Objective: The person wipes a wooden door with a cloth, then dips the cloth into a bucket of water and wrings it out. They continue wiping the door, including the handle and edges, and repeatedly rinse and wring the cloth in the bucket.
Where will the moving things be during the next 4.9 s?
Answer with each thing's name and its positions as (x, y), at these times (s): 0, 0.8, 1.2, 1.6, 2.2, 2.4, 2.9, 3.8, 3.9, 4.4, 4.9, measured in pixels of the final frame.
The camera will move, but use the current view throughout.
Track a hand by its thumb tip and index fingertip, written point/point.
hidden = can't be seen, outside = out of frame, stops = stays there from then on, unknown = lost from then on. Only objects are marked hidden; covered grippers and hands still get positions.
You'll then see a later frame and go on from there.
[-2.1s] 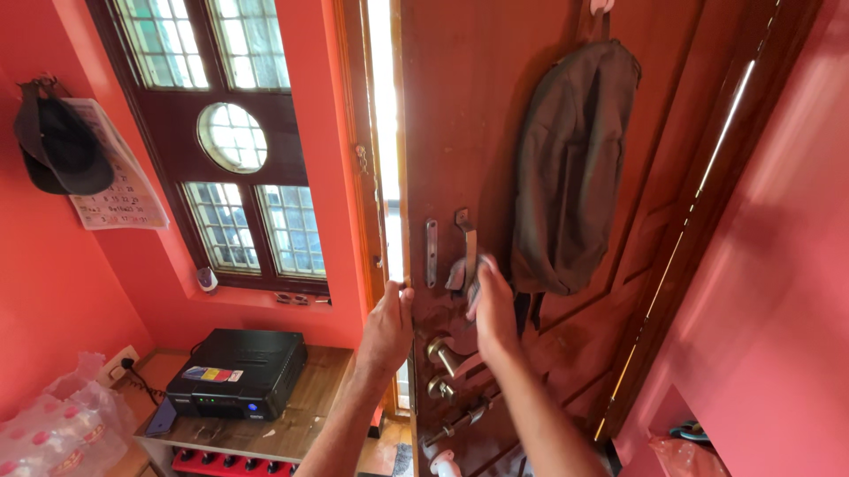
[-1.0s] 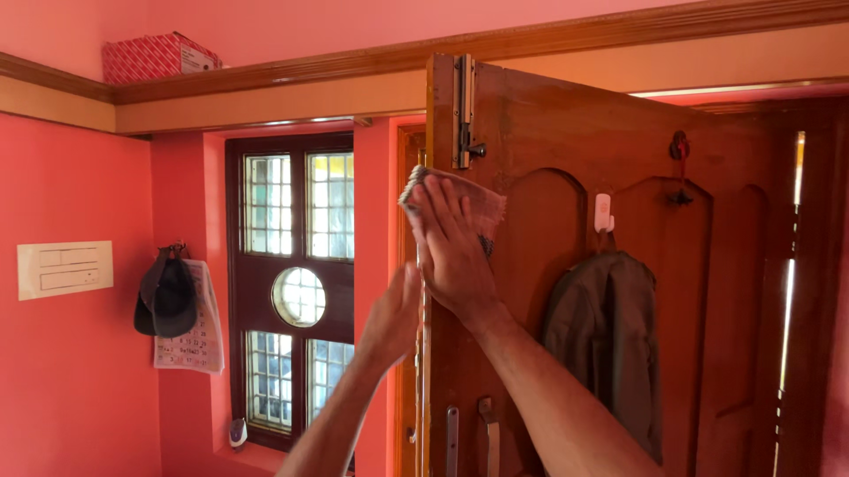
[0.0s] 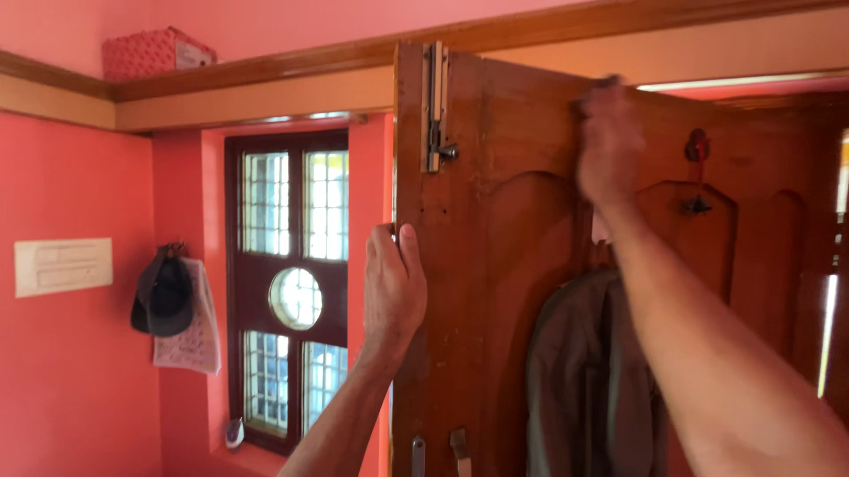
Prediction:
pink checked cloth: (605, 95) (484, 277) (558, 317) outside outside outside outside outside outside outside outside
wooden door: (597, 351) (607, 405) (614, 448) outside outside outside outside outside stops
left hand: (407, 229)/(399, 232) (402, 268)/(393, 258) (392, 399)/(390, 373) (394, 434)/(390, 398) (393, 444)/(389, 414) (395, 441)/(390, 408) outside/(373, 476) outside outside outside outside
right hand: (593, 114)/(593, 88) (455, 314)/(461, 273) (530, 344)/(547, 310) outside outside outside outside outside outside outside outside

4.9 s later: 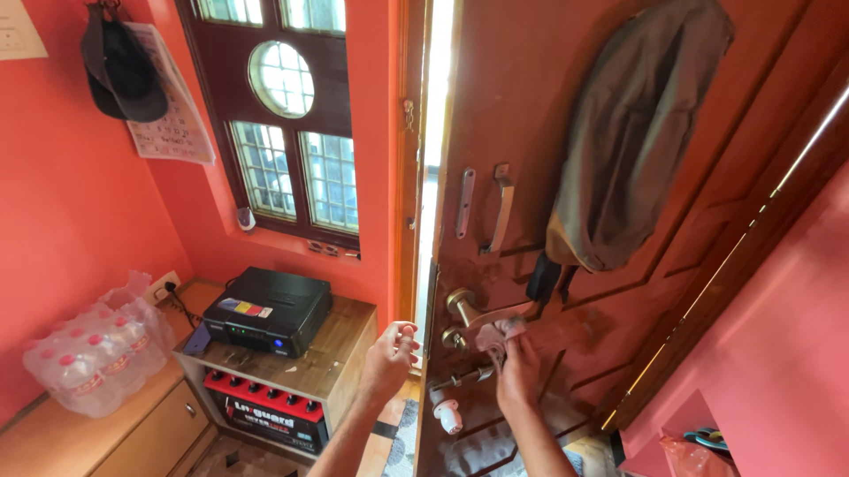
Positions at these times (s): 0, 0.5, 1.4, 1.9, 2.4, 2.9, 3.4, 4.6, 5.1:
pink checked cloth: (500, 337) (459, 345) (475, 345) (455, 344) (449, 350) (442, 304) (536, 321) (488, 377) (523, 366)
wooden door: (586, 232) (577, 232) (571, 231) (571, 229) (576, 231) (571, 238) (570, 239) (562, 237) (558, 247)
left hand: (412, 328)/(416, 330) (408, 341)/(412, 342) (405, 351)/(408, 347) (395, 351)/(400, 347) (390, 352)/(394, 346) (391, 343)/(396, 338) (404, 341)/(408, 337) (431, 404)/(428, 407) (429, 401)/(425, 404)
right hand: (513, 329)/(504, 320) (454, 343)/(458, 332) (490, 328)/(491, 337) (462, 342)/(458, 334) (442, 342)/(437, 333) (443, 320)/(437, 307) (550, 316)/(538, 311) (480, 379)/(475, 379) (517, 374)/(511, 369)

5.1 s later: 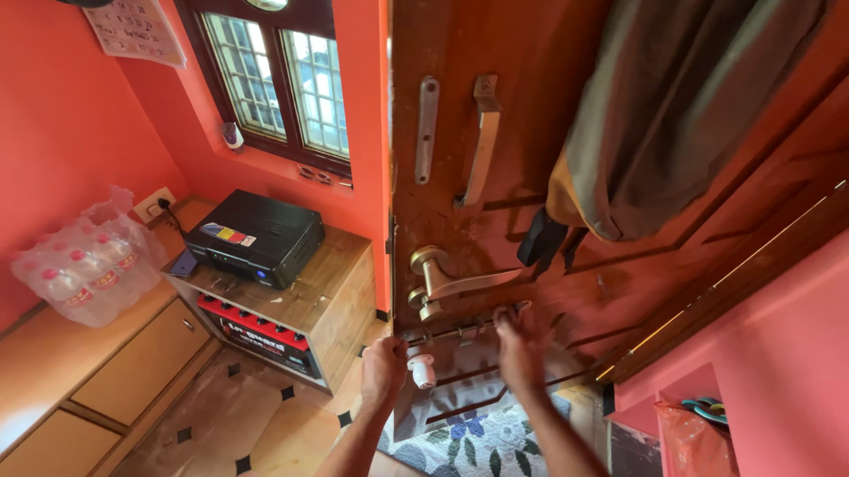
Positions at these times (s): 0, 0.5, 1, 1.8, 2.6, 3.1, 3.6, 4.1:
pink checked cloth: (513, 317) (448, 359) (432, 367) (426, 391) (447, 309) (529, 298) (478, 329) (582, 335)
wooden door: (577, 186) (551, 190) (550, 199) (560, 192) (591, 179) (586, 187) (584, 184) (563, 153)
left hand: (406, 341)/(402, 342) (399, 344)/(400, 347) (401, 343)/(399, 345) (402, 342)/(400, 345) (406, 291)/(400, 276) (404, 288)/(399, 276) (392, 303)/(387, 294) (502, 352)/(502, 359)
right hand: (505, 324)/(500, 318) (445, 363)/(443, 366) (421, 395)/(410, 374) (438, 384)/(428, 370) (435, 315)/(457, 291) (521, 298)/(534, 276) (497, 321)/(497, 301) (614, 329)/(609, 320)

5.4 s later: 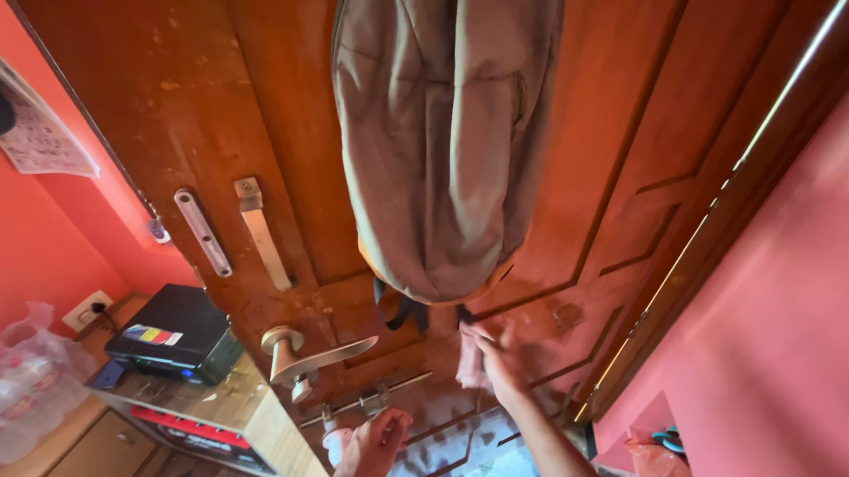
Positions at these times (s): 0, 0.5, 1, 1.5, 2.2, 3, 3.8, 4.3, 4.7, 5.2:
pink checked cloth: (474, 360) (547, 342) (636, 261) (630, 252) (637, 229) (592, 179) outside outside outside (461, 143)
left hand: (401, 420)/(407, 420) (456, 382)/(459, 384) (463, 372)/(466, 367) (504, 333)/(504, 338) (527, 320)/(528, 325) (458, 301)/(457, 300) (420, 31)/(428, 14) outside outside (387, 73)/(393, 61)
right hand: (473, 335)/(485, 321) (569, 321)/(567, 316) (636, 262)/(630, 268) (650, 241)/(653, 239) (640, 213)/(637, 204) (620, 166)/(630, 136) outside outside outside (452, 185)/(447, 165)

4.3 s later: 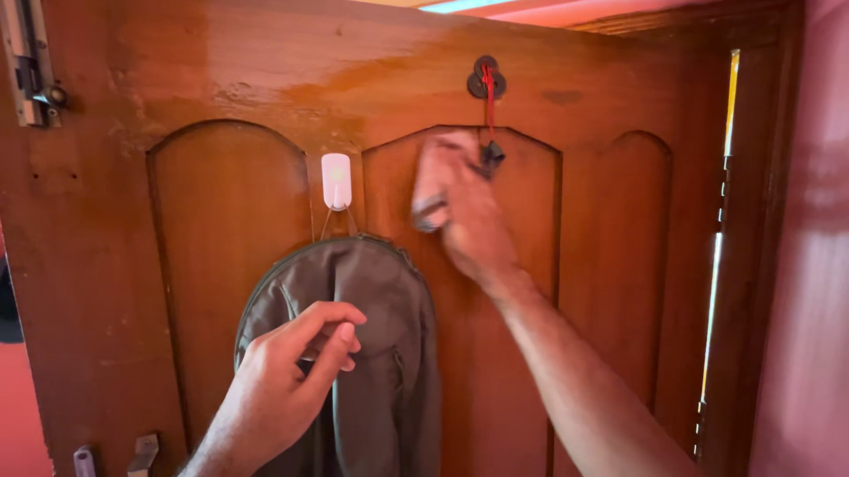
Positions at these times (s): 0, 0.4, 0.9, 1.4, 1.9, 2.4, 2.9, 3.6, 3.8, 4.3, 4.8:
pink checked cloth: (440, 179) (491, 234) (413, 410) (527, 463) outside outside (641, 150) (651, 417) (626, 438) outside outside
left hand: (353, 328)/(358, 316) (306, 351)/(312, 337) (309, 400)/(321, 382) outside outside outside (544, 331)/(547, 317) outside/(498, 472) outside outside outside
right hand: (447, 200)/(440, 159) (479, 257)/(488, 217) (403, 458)/(399, 434) outside/(521, 466) outside outside (614, 165)/(630, 135) (641, 432)/(641, 412) (629, 452)/(621, 440) outside outside

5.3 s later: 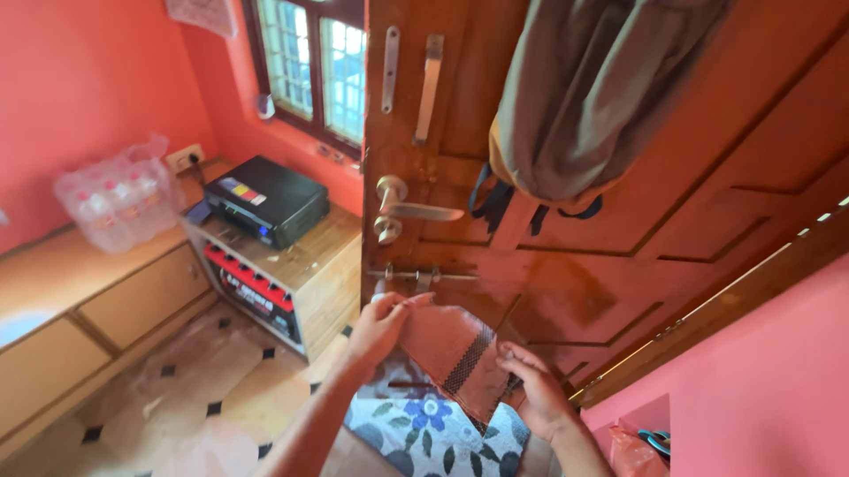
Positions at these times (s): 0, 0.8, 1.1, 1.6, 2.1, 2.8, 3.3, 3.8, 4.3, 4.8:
pink checked cloth: (454, 354) (435, 441) (449, 465) (507, 378) (501, 344) (419, 345) (446, 377) (488, 368) (464, 375) (417, 383)
wooden door: (557, 179) (557, 179) (557, 179) (557, 179) (481, 306) (480, 310) (476, 309) (456, 312) stops
left hand: (409, 303)/(416, 310) (417, 419)/(428, 417) (437, 442)/(446, 435) (384, 361)/(364, 339) (396, 335)/(387, 320) (395, 335)/(386, 320) (399, 340)/(384, 322) (393, 356)/(384, 340) stops
right hand: (505, 359)/(497, 345) (460, 422)/(453, 419) (470, 457)/(448, 448) (509, 376)/(516, 371) (504, 349)/(505, 337) (421, 348)/(421, 336) (453, 377)/(454, 371) (487, 374)/(490, 368) (465, 382)/(468, 370) (419, 384)/(417, 379)

